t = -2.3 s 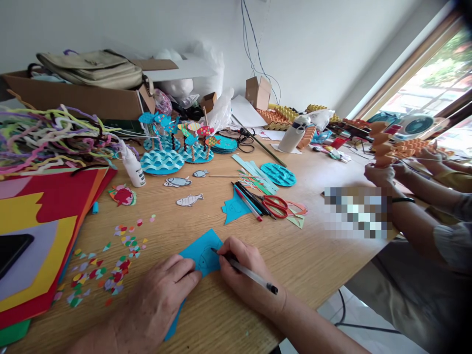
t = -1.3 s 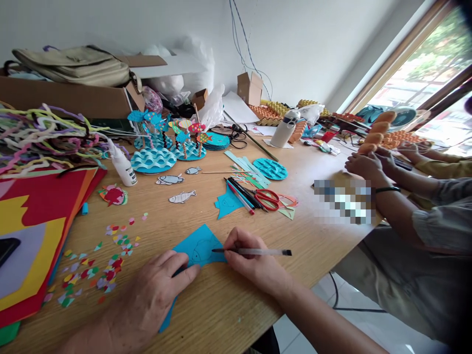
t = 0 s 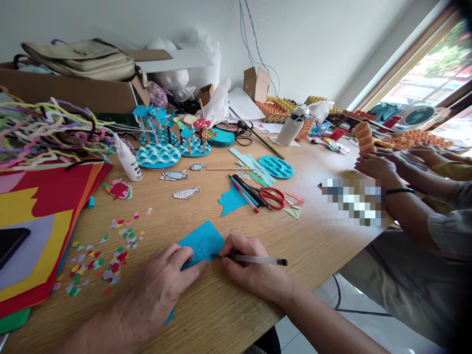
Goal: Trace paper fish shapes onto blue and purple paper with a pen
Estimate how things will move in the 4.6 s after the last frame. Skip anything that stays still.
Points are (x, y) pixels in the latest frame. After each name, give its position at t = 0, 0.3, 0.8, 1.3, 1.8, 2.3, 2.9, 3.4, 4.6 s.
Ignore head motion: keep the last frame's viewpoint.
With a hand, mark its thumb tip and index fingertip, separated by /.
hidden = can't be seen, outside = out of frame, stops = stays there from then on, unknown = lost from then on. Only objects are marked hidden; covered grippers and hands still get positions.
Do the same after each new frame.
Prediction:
clear pen with black ends: (251, 259) (252, 259) (253, 256) (254, 255) (267, 249) (225, 295) (209, 299) stops
large blue paper with curved cutout: (196, 249) (197, 248) (197, 249) (198, 248) (194, 256) (185, 263) stops
left hand: (186, 269)/(207, 264) (187, 267)/(207, 263) (186, 268)/(207, 264) (184, 267)/(206, 263) (160, 267)/(193, 264) (131, 297)/(159, 303) (136, 289)/(164, 292) (135, 287)/(162, 293) (133, 291)/(162, 293)
right hand: (228, 260)/(224, 262) (230, 260)/(227, 261) (231, 256)/(229, 258) (232, 254)/(230, 256) (236, 243)/(239, 246) (193, 286)/(192, 289) (191, 288)/(181, 290) (189, 288)/(181, 291) (186, 288)/(179, 289)

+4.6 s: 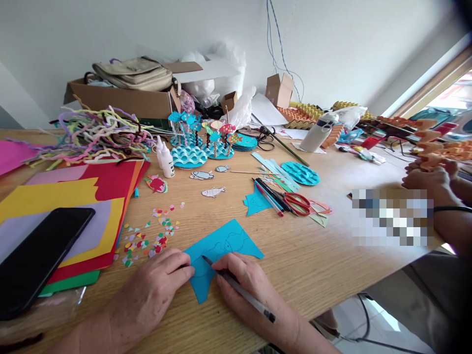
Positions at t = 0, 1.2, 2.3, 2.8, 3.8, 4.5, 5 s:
clear pen with black ends: (238, 287) (258, 291) (253, 294) (253, 294) (255, 292) (259, 293) (278, 267)
left hand: (176, 270)/(198, 277) (173, 271)/(197, 277) (177, 284)/(204, 288) (177, 283)/(203, 289) (171, 281)/(204, 287) (161, 284)/(198, 282) (165, 276)/(191, 256)
right hand: (220, 275)/(213, 274) (237, 283)/(231, 283) (234, 289)/(225, 288) (235, 289)/(225, 290) (239, 285)/(229, 284) (256, 315)/(244, 303) (265, 260)/(254, 244)

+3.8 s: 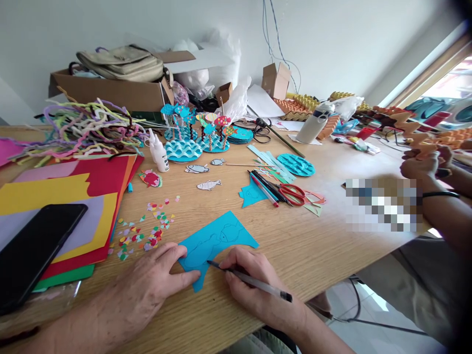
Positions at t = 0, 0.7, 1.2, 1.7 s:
clear pen with black ends: (249, 279) (252, 280) (271, 255) (246, 221)
left hand: (167, 272)/(200, 277) (157, 275)/(194, 272) (161, 268)/(186, 248) (176, 254)/(193, 233)
right hand: (233, 273)/(223, 272) (249, 300)/(238, 289) (260, 249)/(249, 233) (245, 243)/(229, 212)

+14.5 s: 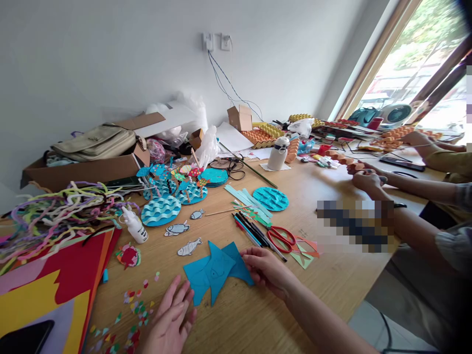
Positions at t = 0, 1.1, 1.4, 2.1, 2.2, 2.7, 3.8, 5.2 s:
large blue paper with curved cutout: (212, 270) (238, 247) (239, 241) (240, 241) (240, 241) (238, 241) (245, 242) (233, 243)
small jagged blue paper scrap: (218, 269) (235, 252) (237, 248) (238, 247) (238, 248) (237, 248) (238, 246) (241, 240)
bunch of colored pens: (251, 229) (251, 229) (251, 229) (247, 217) (247, 217) (246, 217) (256, 214) (253, 214)
left hand: (179, 301)/(176, 278) (222, 261)/(233, 259) (224, 255)/(235, 252) (226, 252)/(235, 251) (227, 252)/(235, 251) (227, 251)/(238, 245) (230, 250)/(239, 245) (221, 261)/(212, 243)
right hand: (242, 257)/(240, 257) (253, 235)/(249, 237) (252, 230)/(248, 232) (253, 243)/(245, 236) (252, 241)/(245, 235) (252, 236)/(248, 227) (257, 222)/(256, 223) (256, 223)/(255, 221)

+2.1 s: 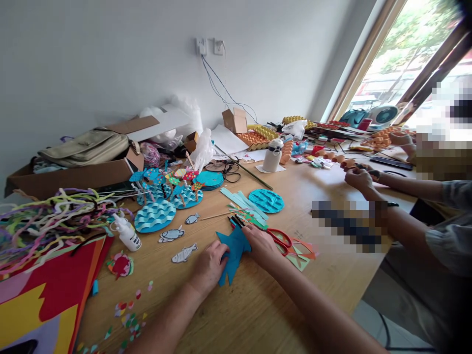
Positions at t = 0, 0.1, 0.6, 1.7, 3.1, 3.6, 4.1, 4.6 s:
large blue paper with curved cutout: (236, 245) (236, 245) (234, 245) (241, 246) (228, 247) (230, 249) (223, 251) (223, 251)
bunch of colored pens: (240, 222) (240, 222) (239, 222) (250, 218) (246, 219) (257, 218) (244, 229) (250, 232)
left hand: (222, 257)/(231, 256) (223, 257)/(231, 256) (223, 256)/(234, 249) (226, 255)/(235, 250) (217, 267)/(208, 248) (214, 272)/(208, 253) (212, 280)/(205, 259) (213, 278)/(206, 258)
right hand: (249, 246)/(241, 239) (248, 244)/(241, 238) (248, 240)/(243, 231) (253, 225)/(252, 225) (252, 226)/(251, 224) (261, 229)/(261, 228) (253, 241)/(249, 236) (256, 244)/(254, 242)

